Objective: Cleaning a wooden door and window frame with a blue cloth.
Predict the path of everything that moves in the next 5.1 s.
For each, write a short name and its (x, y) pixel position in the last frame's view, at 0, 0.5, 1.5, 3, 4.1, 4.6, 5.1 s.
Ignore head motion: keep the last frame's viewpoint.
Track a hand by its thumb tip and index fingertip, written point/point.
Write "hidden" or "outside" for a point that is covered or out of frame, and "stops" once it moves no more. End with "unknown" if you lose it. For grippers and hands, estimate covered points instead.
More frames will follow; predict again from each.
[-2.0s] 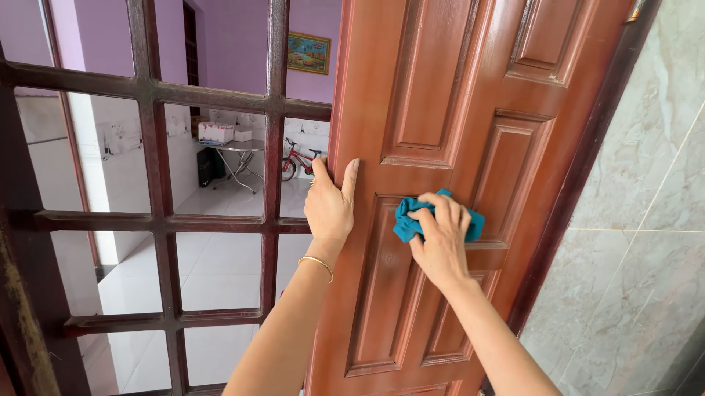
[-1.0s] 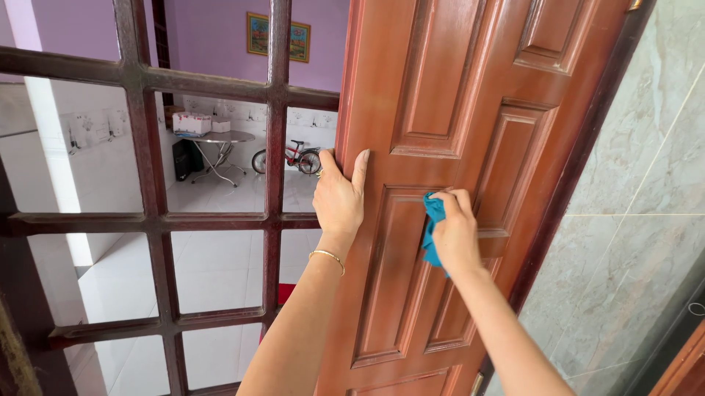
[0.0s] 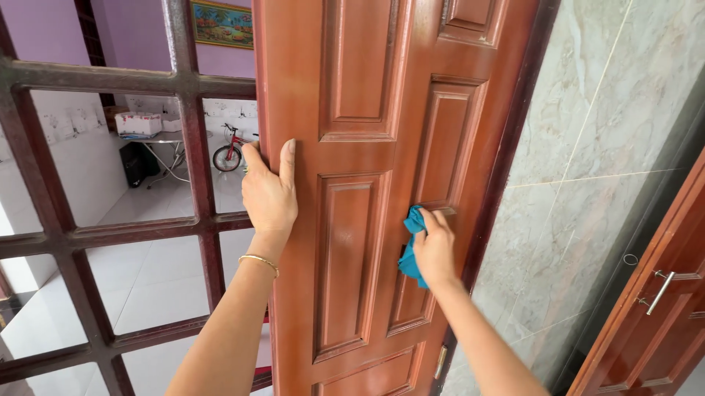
blue cloth: (415, 246) (437, 233) (409, 254) (476, 221) outside outside outside
brown panelled wooden window shutter: (399, 154) (398, 153) (397, 157) (402, 153) hidden hidden (435, 136)
right hand: (433, 225)/(430, 207) (443, 220)/(438, 204) (429, 235)/(426, 212) (468, 224)/(473, 198) outside outside outside

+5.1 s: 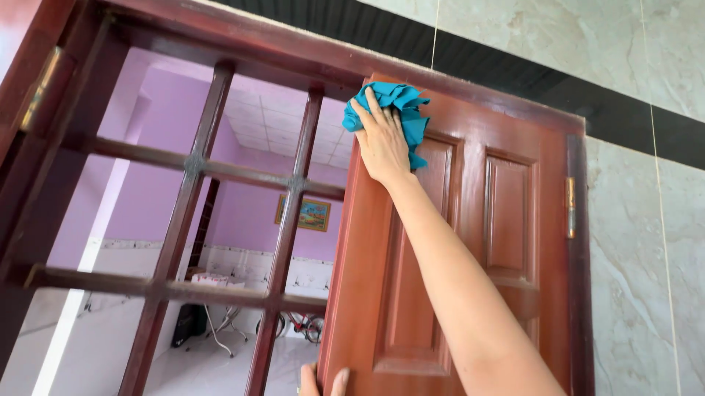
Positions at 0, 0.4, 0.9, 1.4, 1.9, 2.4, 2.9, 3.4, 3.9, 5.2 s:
blue cloth: (391, 119) (368, 183) (379, 119) (420, 83) (405, 190) (383, 349) outside outside outside outside
brown panelled wooden window shutter: (457, 319) (451, 299) (455, 308) (506, 306) (496, 321) (478, 324) (449, 388) outside outside (457, 290)
left hand: (343, 372)/(324, 366) (329, 317)/(314, 314) (354, 331)/(327, 324) (418, 363)/(387, 351) (380, 330)/(358, 333) (329, 299)/(361, 305) (335, 335)/(347, 327) outside outside outside
right hand: (356, 127)/(354, 100) (335, 199)/(329, 164) (359, 125)/(353, 110) (394, 95)/(392, 88) (389, 204)/(379, 187) (372, 362)/(364, 335) outside outside outside outside

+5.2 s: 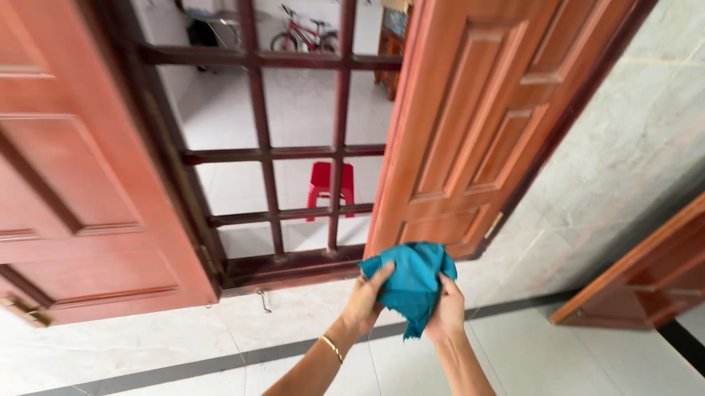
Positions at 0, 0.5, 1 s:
blue cloth: (411, 282) (379, 240) (279, 140)
left hand: (381, 262)/(394, 264) (307, 231)/(313, 230) (138, 153)/(150, 151)
right hand: (442, 272)/(421, 262) (413, 223)/(390, 212) (308, 112)/(306, 105)

